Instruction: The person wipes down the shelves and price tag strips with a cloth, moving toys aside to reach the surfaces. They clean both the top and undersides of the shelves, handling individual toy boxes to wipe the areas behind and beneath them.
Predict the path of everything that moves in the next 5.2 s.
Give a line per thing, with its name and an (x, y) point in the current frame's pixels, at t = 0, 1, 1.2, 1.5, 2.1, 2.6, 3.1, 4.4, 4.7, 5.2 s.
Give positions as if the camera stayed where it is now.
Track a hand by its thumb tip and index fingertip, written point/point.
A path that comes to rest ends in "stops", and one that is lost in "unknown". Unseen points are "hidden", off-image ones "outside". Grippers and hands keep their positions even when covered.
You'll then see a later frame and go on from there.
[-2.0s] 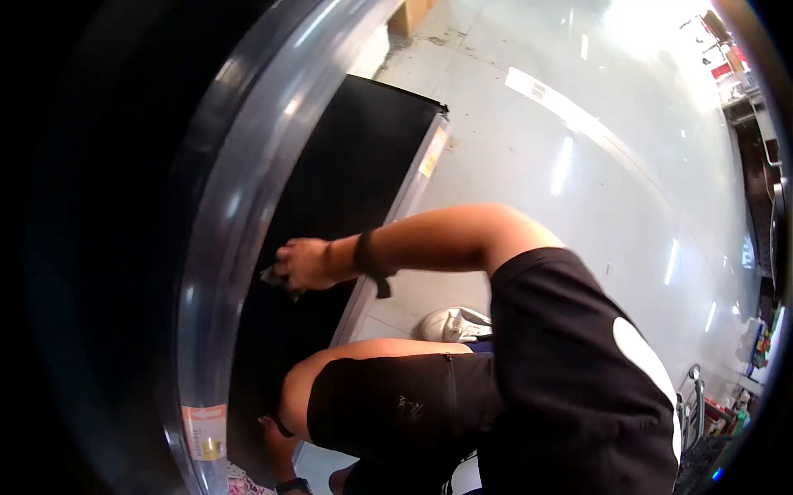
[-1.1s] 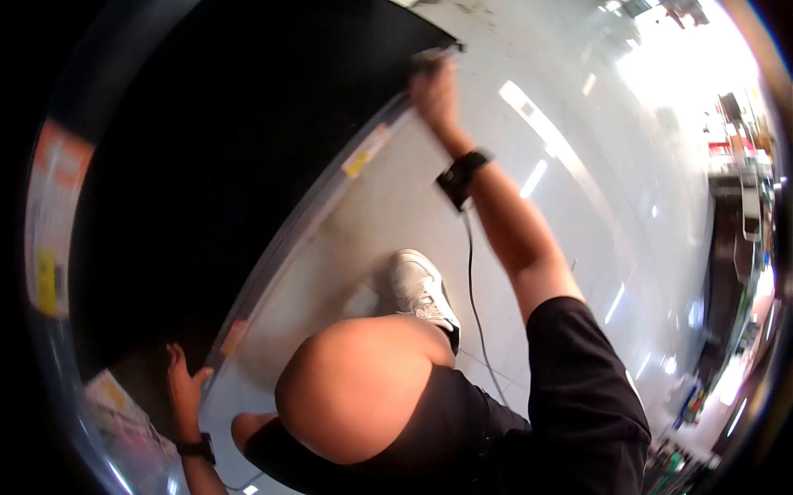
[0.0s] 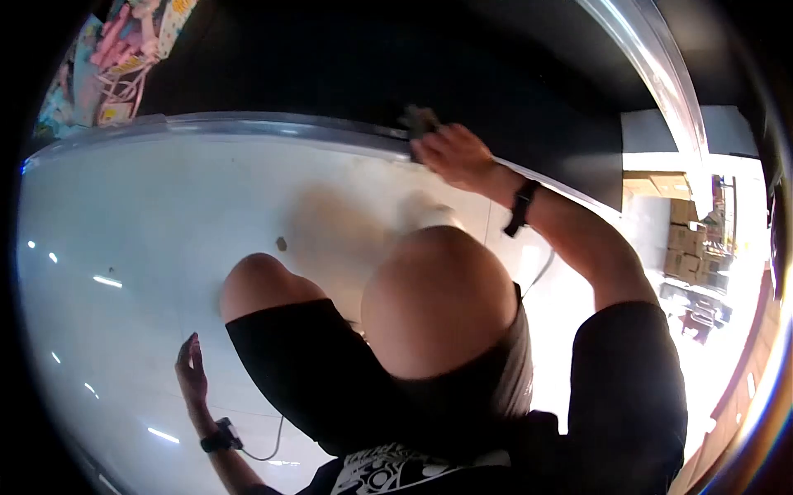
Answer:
dark gray cleaning cloth: (419, 124) (203, 132) (149, 137) (247, 74) (268, 36) (257, 39) (233, 124) hidden hidden hidden
left hand: (195, 343)/(194, 333) (240, 410)/(231, 402) (261, 417)/(254, 409) (262, 422)/(255, 416) outside/(233, 492) (300, 443)/(298, 438) outside unknown
right hand: (434, 160)/(417, 141) (232, 145)/(210, 135) (178, 147)/(156, 136) (247, 94)/(247, 70) (266, 50)/(269, 26) (266, 52)/(252, 35) (222, 117)/(234, 101) unknown

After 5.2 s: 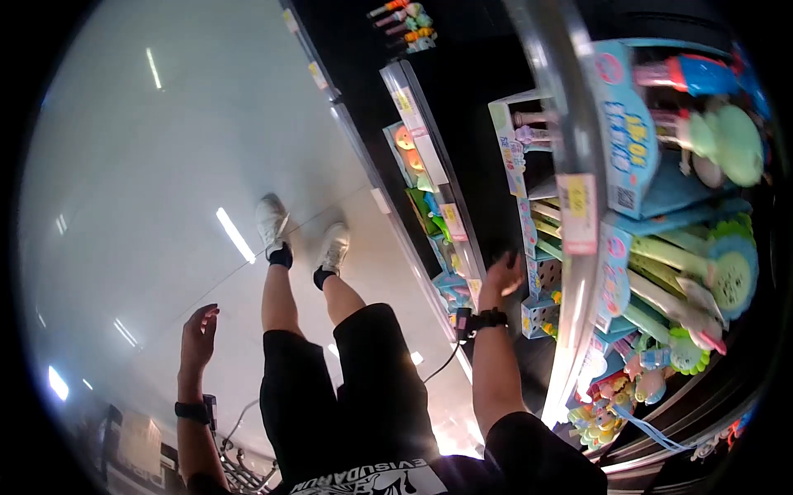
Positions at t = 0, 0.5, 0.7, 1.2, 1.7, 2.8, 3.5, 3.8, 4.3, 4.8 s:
dark gray cleaning cloth: (511, 259) (503, 246) (511, 285) (513, 229) (523, 263) (448, 84) (503, 51) (500, 70) (527, 70) (485, 69)
left hand: (212, 312)/(215, 302) (393, 194)/(403, 159) (435, 199)/(441, 161) (432, 197)/(443, 161) (428, 199)/(441, 163) (401, 133)/(405, 91) (380, 134)/(401, 96) (378, 140)/(401, 102) (371, 131)/(395, 98) (373, 129)/(399, 99)
right hand: (506, 245)/(517, 251) (498, 240)/(518, 240) (513, 271)/(524, 281) (509, 229)/(523, 223) (517, 252)/(522, 255) (452, 94)/(457, 78) (495, 52)/(508, 50) (492, 75)/(503, 71) (520, 64)/(531, 63) (472, 83)/(481, 66)

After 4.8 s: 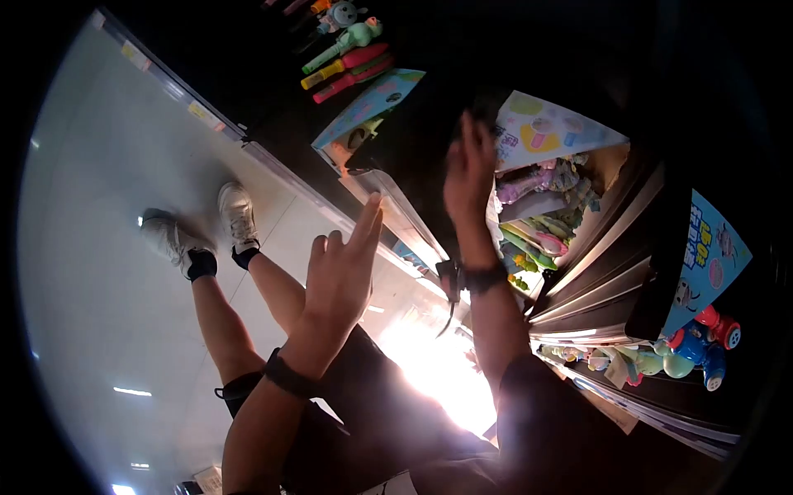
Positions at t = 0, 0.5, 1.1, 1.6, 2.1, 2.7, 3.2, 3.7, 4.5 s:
dark gray cleaning cloth: (473, 118) (458, 209) (466, 236) (466, 233) (477, 272) (480, 287) (485, 267) (483, 263) (485, 276)
left hand: (353, 258)/(373, 209) (356, 256)/(375, 205) (364, 247)/(377, 208) (272, 353)/(270, 335) (290, 404)/(282, 395) (382, 360)/(382, 351) (388, 360)/(387, 352) (388, 360)/(387, 351) (391, 353)/(390, 345)
right hand: (456, 141)/(467, 112) (447, 212)/(464, 197) (457, 238)/(464, 228) (455, 240)/(461, 229) (472, 271)/(480, 263) (474, 289)/(479, 284) (482, 270)/(488, 262) (481, 265)/(488, 258) (483, 277)/(488, 271)

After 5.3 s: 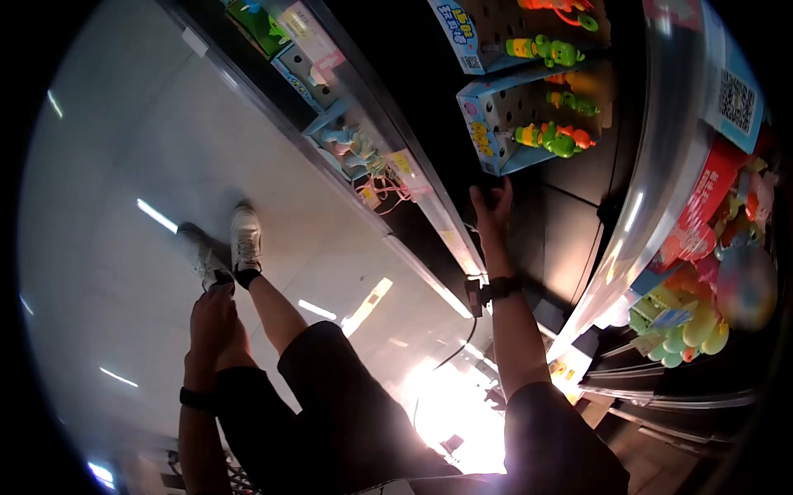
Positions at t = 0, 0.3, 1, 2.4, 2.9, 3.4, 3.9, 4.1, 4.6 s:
dark gray cleaning cloth: (488, 189) (477, 194) (482, 200) hidden (519, 302) (523, 217) (532, 269) (536, 221) (516, 124)
left hand: (228, 300)/(229, 283) (232, 305)/(231, 286) (220, 311)/(218, 295) (291, 303)/(289, 288) (326, 329)/(323, 316) (357, 335)/(354, 323) (329, 356)/(322, 346) (322, 353)/(315, 343) (295, 344)/(288, 332)
right hand: (472, 187)/(490, 179) (485, 160)/(493, 149) (482, 197)/(498, 179) (506, 271)/(513, 269) (517, 284)/(517, 277) (528, 219)/(534, 203) (532, 256)/(528, 252) (539, 215)/(533, 211) (514, 107)/(521, 91)

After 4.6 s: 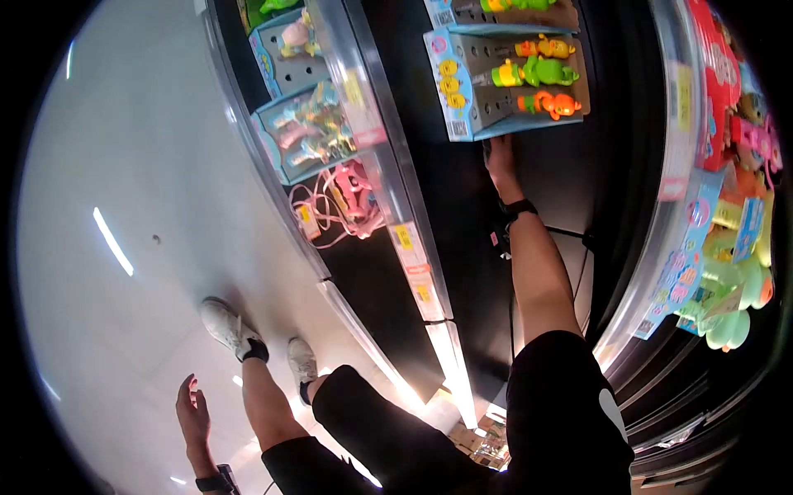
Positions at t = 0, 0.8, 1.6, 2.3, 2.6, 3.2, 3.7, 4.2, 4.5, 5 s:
dark gray cleaning cloth: (489, 151) hidden (242, 89) (223, 47) (240, 64) (228, 85) (248, 84) (248, 52) (247, 54) (237, 52)
left hand: (196, 391)/(190, 373) (123, 373)/(119, 349) unknown
right hand: (489, 129)/(496, 118) (462, 160)/(477, 157) (234, 88)/(266, 80) (244, 53)/(269, 26) (255, 77)/(272, 36) (227, 93)/(247, 69) (250, 81)/(263, 78) (243, 44)/(253, 61) (240, 48)/(253, 61) (248, 36)/(248, 54)

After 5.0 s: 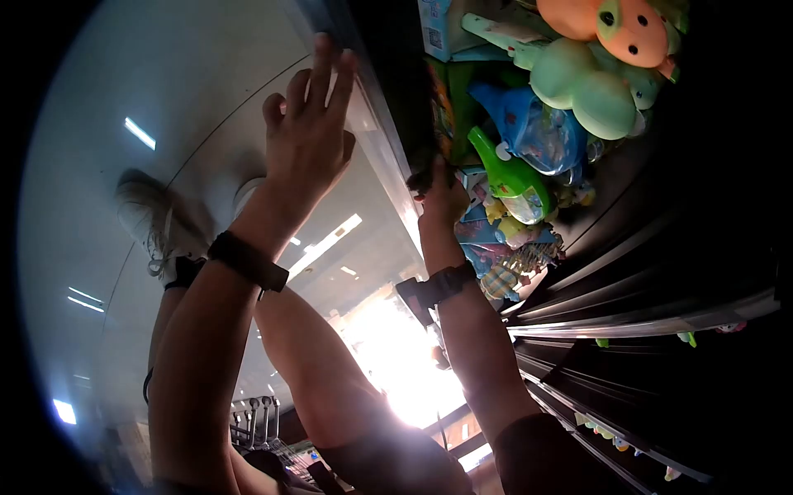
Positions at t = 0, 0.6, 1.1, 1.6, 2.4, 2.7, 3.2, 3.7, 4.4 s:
dark gray cleaning cloth: (425, 173) (428, 182) (387, 45) (408, 71) hidden hidden hidden outside hidden
left hand: (329, 127)/(346, 55) (326, 130)/(346, 59) (325, 135)/(339, 61) (150, 59)/outside unknown
right hand: (442, 160)/(437, 173) (425, 176)/(427, 174) (385, 62)/(407, 64) (390, 64)/(411, 46) unknown

